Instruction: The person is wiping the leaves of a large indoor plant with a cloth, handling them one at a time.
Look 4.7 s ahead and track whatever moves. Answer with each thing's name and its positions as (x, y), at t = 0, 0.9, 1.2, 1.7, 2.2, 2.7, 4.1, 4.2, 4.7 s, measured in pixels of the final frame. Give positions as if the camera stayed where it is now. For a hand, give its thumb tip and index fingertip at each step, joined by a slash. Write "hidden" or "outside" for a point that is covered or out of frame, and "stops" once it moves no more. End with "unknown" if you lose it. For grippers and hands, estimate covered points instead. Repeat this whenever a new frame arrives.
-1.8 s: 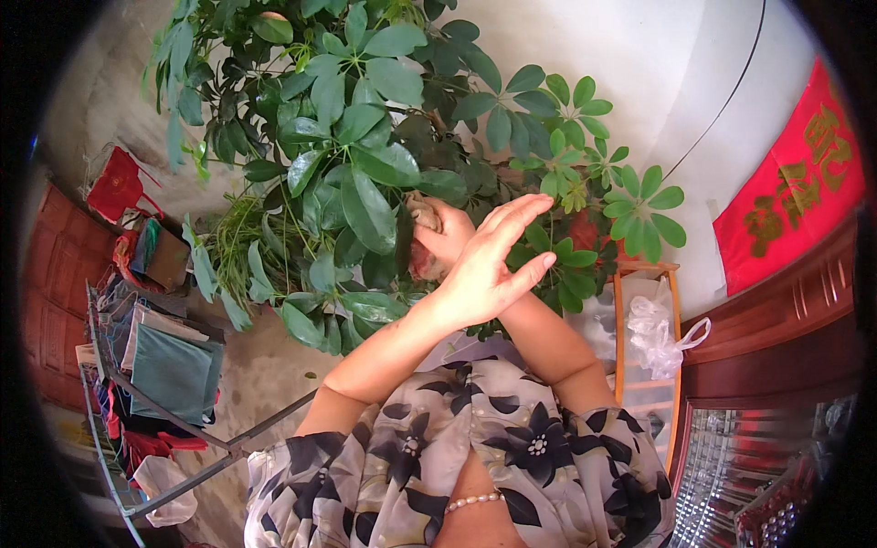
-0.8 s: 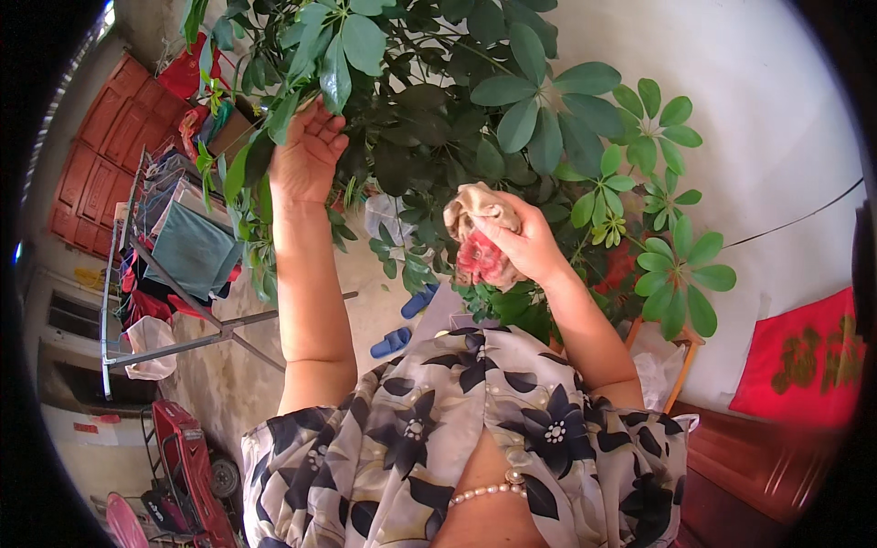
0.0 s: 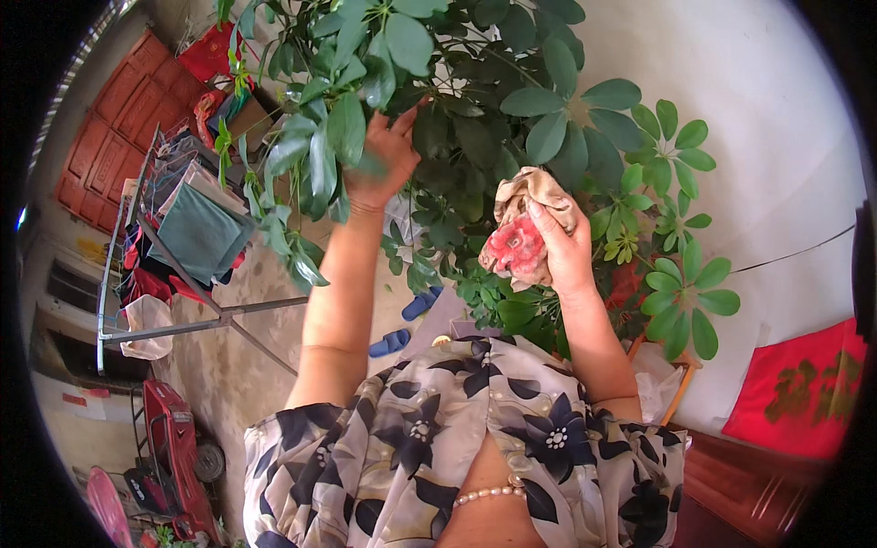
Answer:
beige cloth with red pattern: (525, 227) (494, 175) (374, 220) (366, 252) (612, 166) (575, 167) (479, 169) (529, 216) (344, 180)
left hand: (364, 117)/(406, 90) (450, 145)/(477, 131) (437, 110)/(455, 91) (465, 84)/(483, 54) (438, 106)/(482, 88) (411, 120)/(445, 100) (391, 147)/(428, 132) (388, 143)/(425, 128) (435, 173)/(464, 168)
right hand: (534, 205)/(531, 189) (470, 195)/(485, 139) (385, 244)/(375, 191) (390, 266)/(374, 214) (606, 122)/(588, 111) (568, 140)/(557, 117) (519, 152)/(495, 138) (516, 148)/(496, 134) (354, 204)/(335, 163)

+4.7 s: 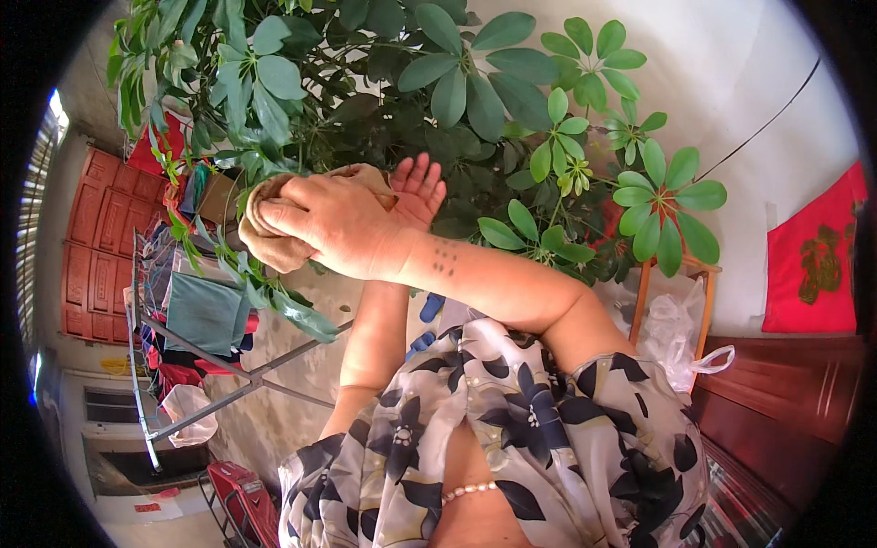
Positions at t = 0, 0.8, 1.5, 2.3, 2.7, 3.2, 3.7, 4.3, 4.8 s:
beige cloth with red pattern: (285, 219) (344, 193) (530, 61) (475, 114) (603, 86) (456, 132) (420, 211) (449, 180) (440, 189)
left hand: (378, 178)/(402, 163) (424, 123)/(431, 100) (422, 50)/(458, 31) (418, 103)/(459, 99) (399, 81)/(474, 59) (386, 109)/(456, 74) (243, 167)/(254, 126) (256, 162)/(269, 138) (344, 115)/(352, 95)
right hand: (304, 236)/(270, 209) (363, 214)/(348, 165) (505, 38)/(517, 8) (473, 139)/(493, 102) (631, 75)/(621, 65) (424, 200)/(423, 150) (431, 232)/(426, 200) (447, 176)/(460, 156) (442, 184)/(448, 168)

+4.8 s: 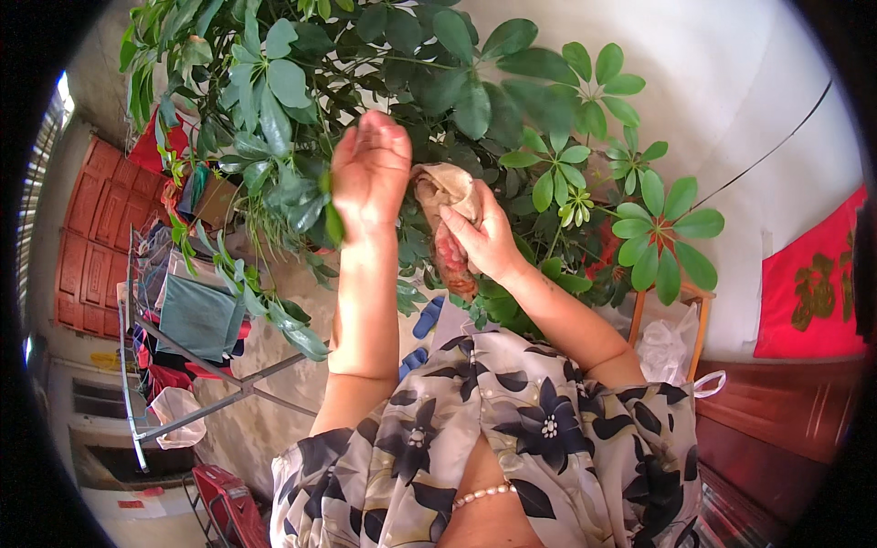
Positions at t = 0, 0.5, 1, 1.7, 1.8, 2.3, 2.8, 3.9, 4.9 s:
beige cloth with red pattern: (445, 212) (480, 218) (666, 75) (409, 95) (425, 129) (427, 123) (425, 134) (431, 128) (421, 127)
left hand: (353, 132)/(363, 112) (395, 70)/(417, 64) (362, 45)/(406, 24) (414, 88)/(421, 64) (402, 100)/(418, 81) (424, 119)/(427, 94) (383, 141)/(404, 117) (384, 140)/(414, 122) (389, 160)/(401, 145)
right hand: (447, 208)/(454, 192) (482, 220)/(484, 198) (691, 64)/(682, 32) (414, 134)/(405, 101) (399, 177)/(389, 145) (404, 152)/(430, 115) (396, 178)/(411, 139) (437, 134)/(440, 103) (422, 162)/(417, 127)

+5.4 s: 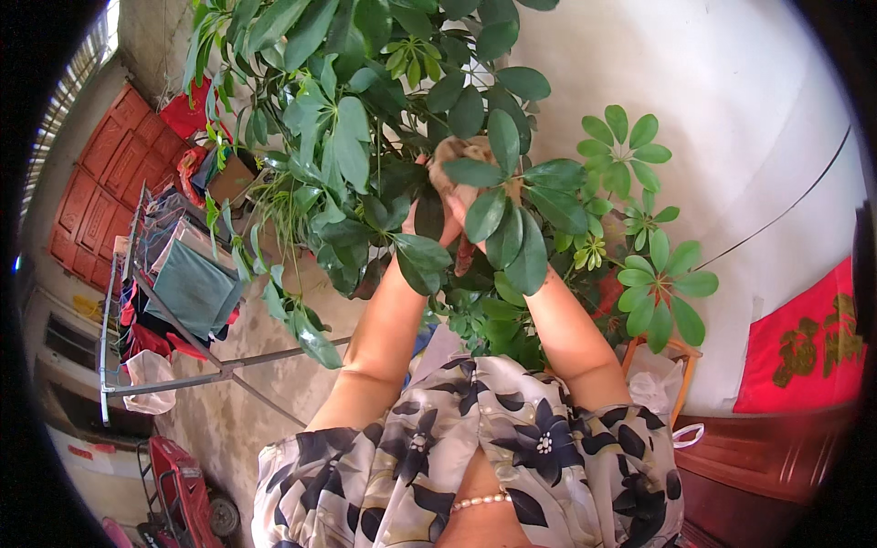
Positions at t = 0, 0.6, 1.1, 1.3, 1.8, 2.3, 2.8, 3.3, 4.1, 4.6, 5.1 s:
beige cloth with red pattern: (456, 162) (454, 183) (491, 241) (582, 137) (448, 308) (483, 233) (602, 128) (467, 71) (410, 173) (472, 114) (450, 227)
left hand: (438, 176)/(448, 154) (472, 173)/(475, 163) (392, 163)/(430, 146) (448, 202)/(489, 191) (499, 102)/(510, 95) (425, 46)/(453, 38) (386, 42)/(443, 27) (422, 67)/(453, 47) (374, 124)/(405, 100) (386, 138)/(414, 117) (371, 135)/(404, 113)
right hand: (455, 203)/(460, 179) (448, 216)/(455, 190) (557, 162)/(552, 145) (582, 145)/(586, 114) (441, 226)/(426, 218) (497, 209)/(473, 202) (641, 131)/(595, 88) (424, 77)/(444, 44) (379, 212)/(372, 172) (456, 122)/(468, 100) (438, 202)/(437, 202)

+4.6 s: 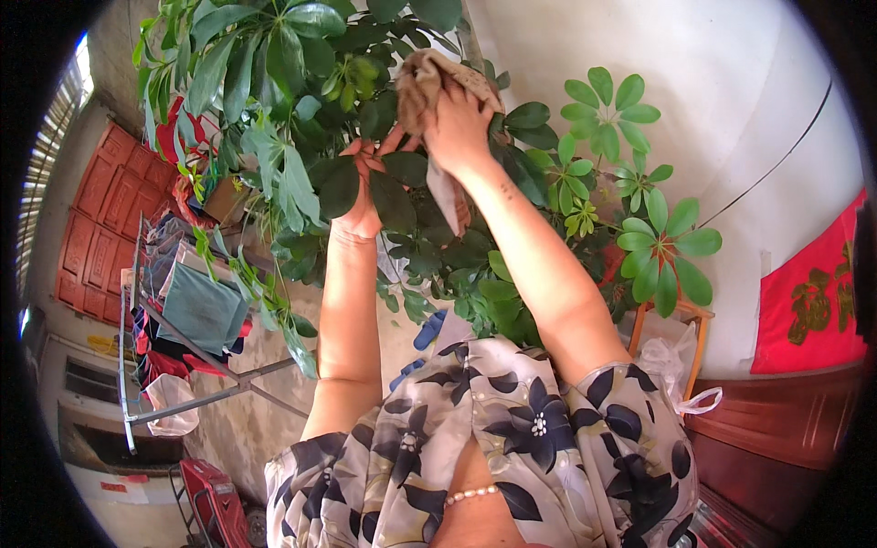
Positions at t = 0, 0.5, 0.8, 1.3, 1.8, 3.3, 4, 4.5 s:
beige cloth with red pattern: (438, 99) (437, 215) (430, 220) (441, 217) (477, 197) hidden (510, 253) (382, 222)
left hand: (353, 137)/(378, 112) (338, 138)/(367, 110) (338, 142)/(367, 115) (365, 146)/(416, 133) (400, 184)/(439, 181) (359, 253)/(374, 241) (222, 272)/(227, 260) (230, 93)/(246, 67)
right hand: (423, 110)/(433, 85) (420, 192)/(421, 191) (415, 209)/(419, 209) (436, 217)/(438, 208) (478, 203)/(472, 186) (392, 253)/(390, 242) (536, 237)/(564, 187) (362, 209)/(378, 83)

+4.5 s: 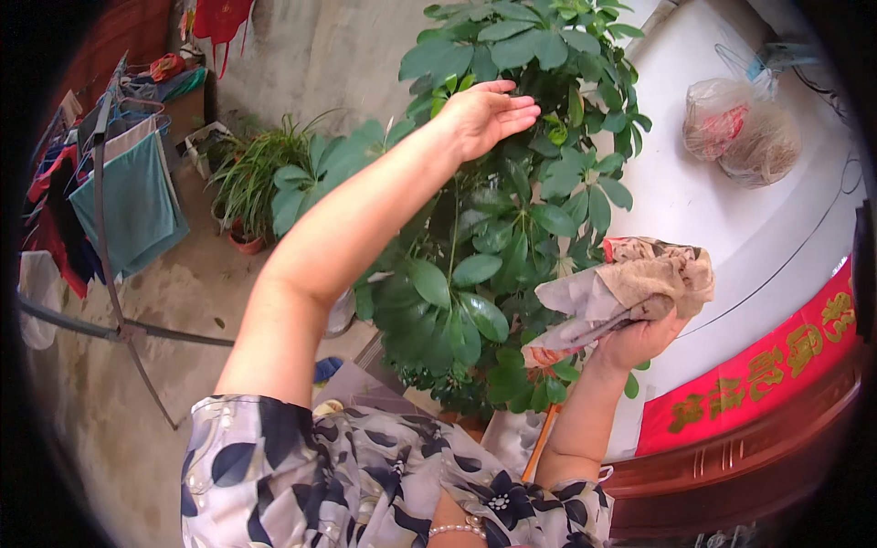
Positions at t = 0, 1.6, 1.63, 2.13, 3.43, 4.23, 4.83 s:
beige cloth with red pattern: (630, 290) (548, 101) (558, 102) (524, 185) (572, 174) (554, 184) (560, 187)
left hand: (514, 91)/(516, 81) (557, 84)/(588, 78) (560, 84)/(588, 80) (538, 41)/(568, 62) (457, 76)/(474, 80) (476, 51)/(486, 51) (436, 52)/(477, 54)
right hand: (676, 291)/(689, 261) (538, 93)/(568, 89) (548, 90)/(577, 85) (553, 186)/(562, 160) (606, 166)/(588, 141) (600, 167)/(581, 146) (605, 172)/(585, 135)

